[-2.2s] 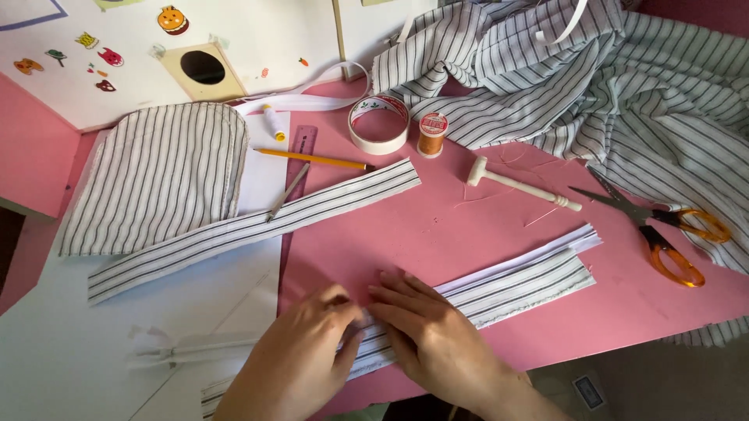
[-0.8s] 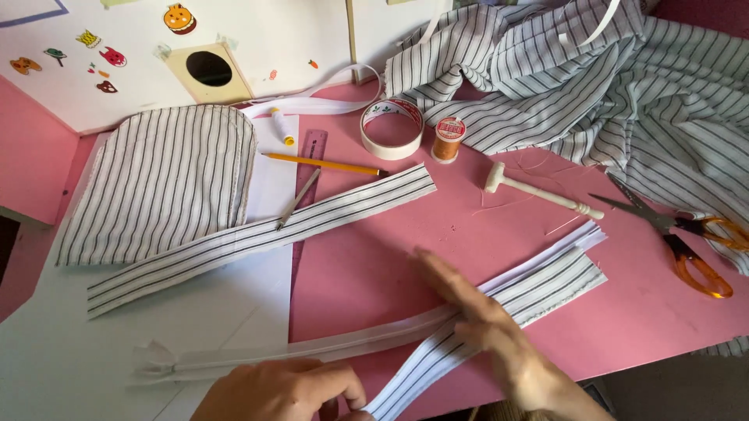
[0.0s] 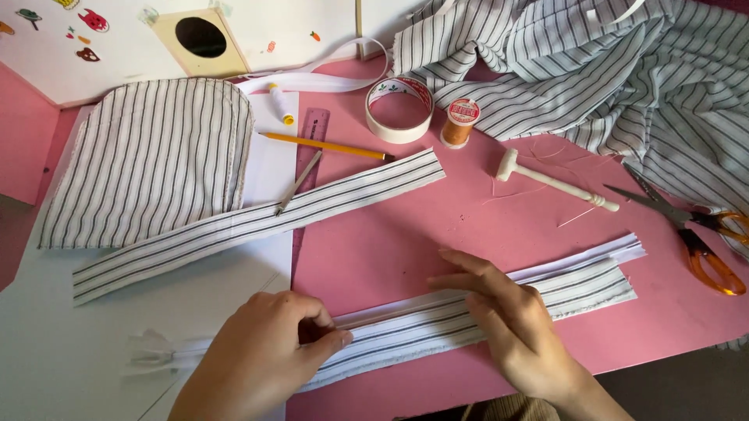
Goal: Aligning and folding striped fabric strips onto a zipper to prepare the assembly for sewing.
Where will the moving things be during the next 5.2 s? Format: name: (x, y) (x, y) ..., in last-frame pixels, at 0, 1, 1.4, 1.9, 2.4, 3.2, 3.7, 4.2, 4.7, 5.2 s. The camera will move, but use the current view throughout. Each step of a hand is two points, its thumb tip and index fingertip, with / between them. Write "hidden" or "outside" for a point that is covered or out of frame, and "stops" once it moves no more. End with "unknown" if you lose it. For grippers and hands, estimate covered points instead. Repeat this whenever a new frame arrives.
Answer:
striped fabric strip: (419, 331) (411, 332) (411, 335) (415, 339) (404, 344) (397, 345) (395, 342) (408, 338) (415, 338) (404, 341)
left hand: (350, 339)/(333, 349) (326, 335)/(289, 353) (325, 336)/(289, 345) (341, 348)/(292, 318) (294, 358)/(223, 371) (267, 356)/(270, 332) (262, 359)/(262, 334) (240, 375)/(236, 354) (233, 366)/(235, 361) (227, 355)/(233, 351)
right hand: (475, 297)/(444, 255) (418, 319)/(408, 302) (419, 319)/(409, 306) (397, 314)/(420, 321) (392, 322)/(398, 295) (388, 323)/(389, 294) (300, 355)/(271, 321) (307, 364)/(262, 339) (308, 360)/(260, 335) (296, 353)/(267, 321)

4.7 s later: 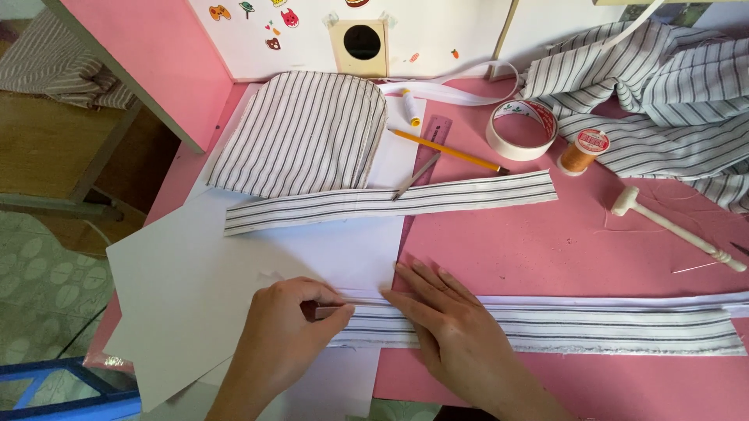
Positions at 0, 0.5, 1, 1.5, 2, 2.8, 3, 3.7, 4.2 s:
left hand: (353, 310)/(351, 308) (353, 299)/(352, 299) (349, 298)/(353, 301) (349, 302)/(347, 301) (353, 302)/(344, 294) (357, 314)/(348, 314) (356, 311)/(351, 302) (396, 358)/(381, 353) (352, 310)/(343, 306)
right hand: (413, 324)/(382, 290) (408, 314)/(391, 280) (408, 312)/(398, 291) (407, 310)/(402, 285) (403, 314)/(390, 283) (414, 316)/(400, 296) stops

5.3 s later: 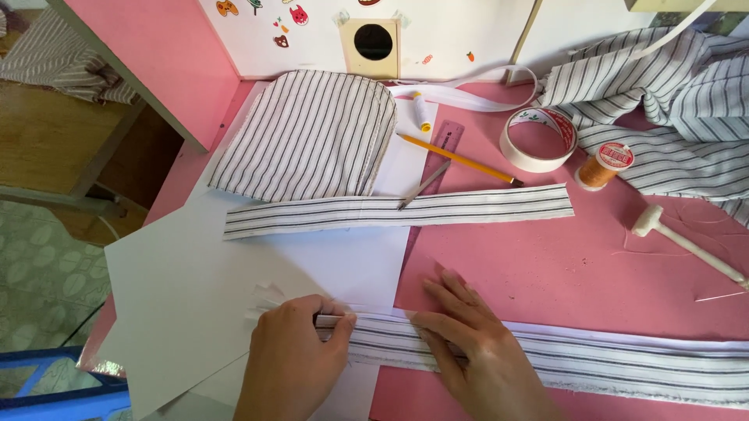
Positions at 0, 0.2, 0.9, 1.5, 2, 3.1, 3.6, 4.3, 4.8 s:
striped fabric strip: (529, 359) (528, 359) (540, 365) (669, 420) (662, 413) (632, 397) (642, 401) (658, 411) (637, 400)
white zipper: (515, 330) (515, 330) (523, 332) (654, 379) (633, 370) (618, 361) (623, 364) (646, 372) (624, 363)
left hand: (357, 319)/(346, 310) (360, 319)/(347, 310) (273, 287)/(250, 303) (488, 387)/(489, 358) (486, 378)/(491, 352) (478, 371)/(485, 344) (473, 361)/(471, 347) (450, 386)/(454, 349) (446, 354)/(442, 349)
right hand: (421, 334)/(413, 317) (420, 334)/(411, 314) (427, 340)/(416, 322) (538, 381)/(523, 357) (508, 380)/(500, 354) (484, 356)/(485, 346) (496, 349)/(493, 335) (514, 354)/(486, 350) (485, 344)/(459, 341)

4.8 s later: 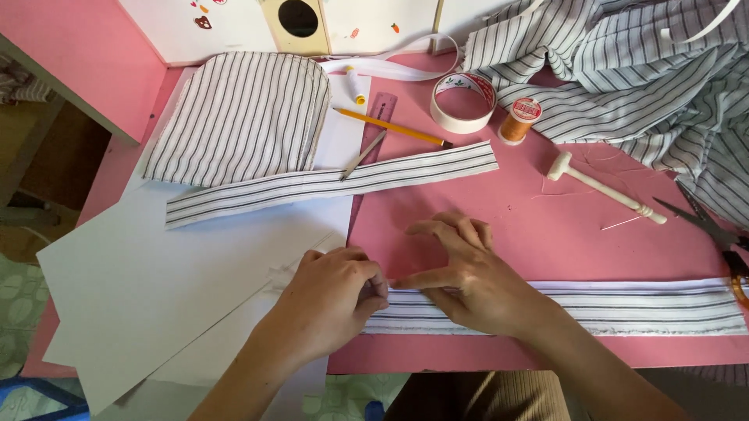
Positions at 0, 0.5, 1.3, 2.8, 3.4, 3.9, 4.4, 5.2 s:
striped fabric strip: (541, 312) (545, 312) (547, 312) (554, 329) (542, 336) (545, 297) (542, 295) (545, 357)
white zipper: (532, 285) (529, 286) (529, 286) (516, 301) (517, 311) (519, 324) (523, 322) (512, 373)
left hand: (385, 304)/(382, 300) (390, 304)/(391, 296) (374, 304)/(383, 301) (408, 326)/(409, 285) (389, 343)/(406, 294) (332, 342)/(364, 323) (337, 355)/(352, 326) (330, 339)/(336, 346)
right hand: (418, 289)/(393, 288) (420, 286)/(396, 281) (424, 294)/(397, 284) (539, 298)/(530, 265) (628, 330)/(643, 341) (639, 345)/(620, 300) (621, 357)/(628, 294) (659, 383)/(652, 356)

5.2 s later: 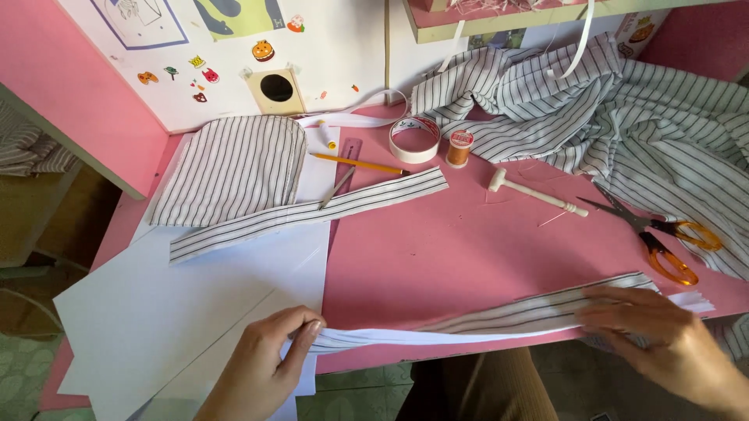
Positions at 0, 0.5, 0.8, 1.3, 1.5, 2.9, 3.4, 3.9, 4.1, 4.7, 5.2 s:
striped fabric strip: (491, 320) (485, 278) (488, 285) (500, 275) (508, 273) (479, 285) (484, 282) (486, 280) (491, 276) (488, 285) (489, 282)
white zipper: (468, 338) (455, 268) (458, 272) (466, 272) (469, 271) (456, 272) (460, 269) (463, 266) stops
left hand: (316, 324)/(322, 334) (336, 319)/(347, 315) (332, 324)/(346, 326) (346, 327)/(354, 321) (338, 327)/(346, 319) (413, 299)/(420, 280) (413, 291)/(404, 282) (413, 292)/(407, 285) (443, 297)/(449, 299) (415, 284)/(414, 284) (415, 285)/(411, 281)
right hand: (591, 336)/(579, 313) (462, 294)/(469, 268) (345, 351)/(347, 323) (361, 339)/(352, 320) (406, 285)/(391, 285) (456, 292)/(434, 268) (446, 303)/(422, 279) (448, 298)/(423, 272) (449, 295)/(422, 273) (449, 297)/(425, 273) (448, 291)/(423, 265)

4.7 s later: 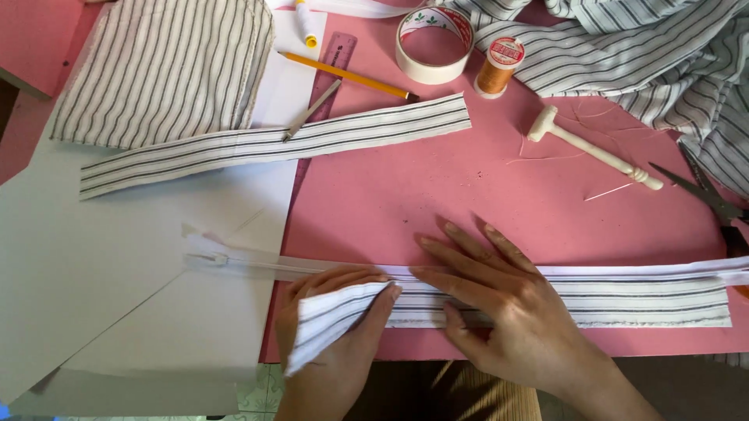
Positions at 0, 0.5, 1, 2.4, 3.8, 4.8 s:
striped fabric strip: (503, 304) (506, 301) (506, 297) (485, 301) (479, 300) (465, 299)
white zipper: (474, 274) (478, 268) (478, 268) (464, 269) (462, 268) (457, 269)
left hand: (395, 283)/(392, 283) (394, 285)/(388, 280) (386, 268)/(380, 276) (358, 271)/(342, 264) (341, 267)/(341, 256) (320, 270)/(324, 251)
right hand: (441, 306)/(412, 269) (442, 297)/(410, 258) (435, 299)/(415, 265) (399, 295)/(369, 260) (370, 276)/(348, 247) (348, 274)/(327, 246)

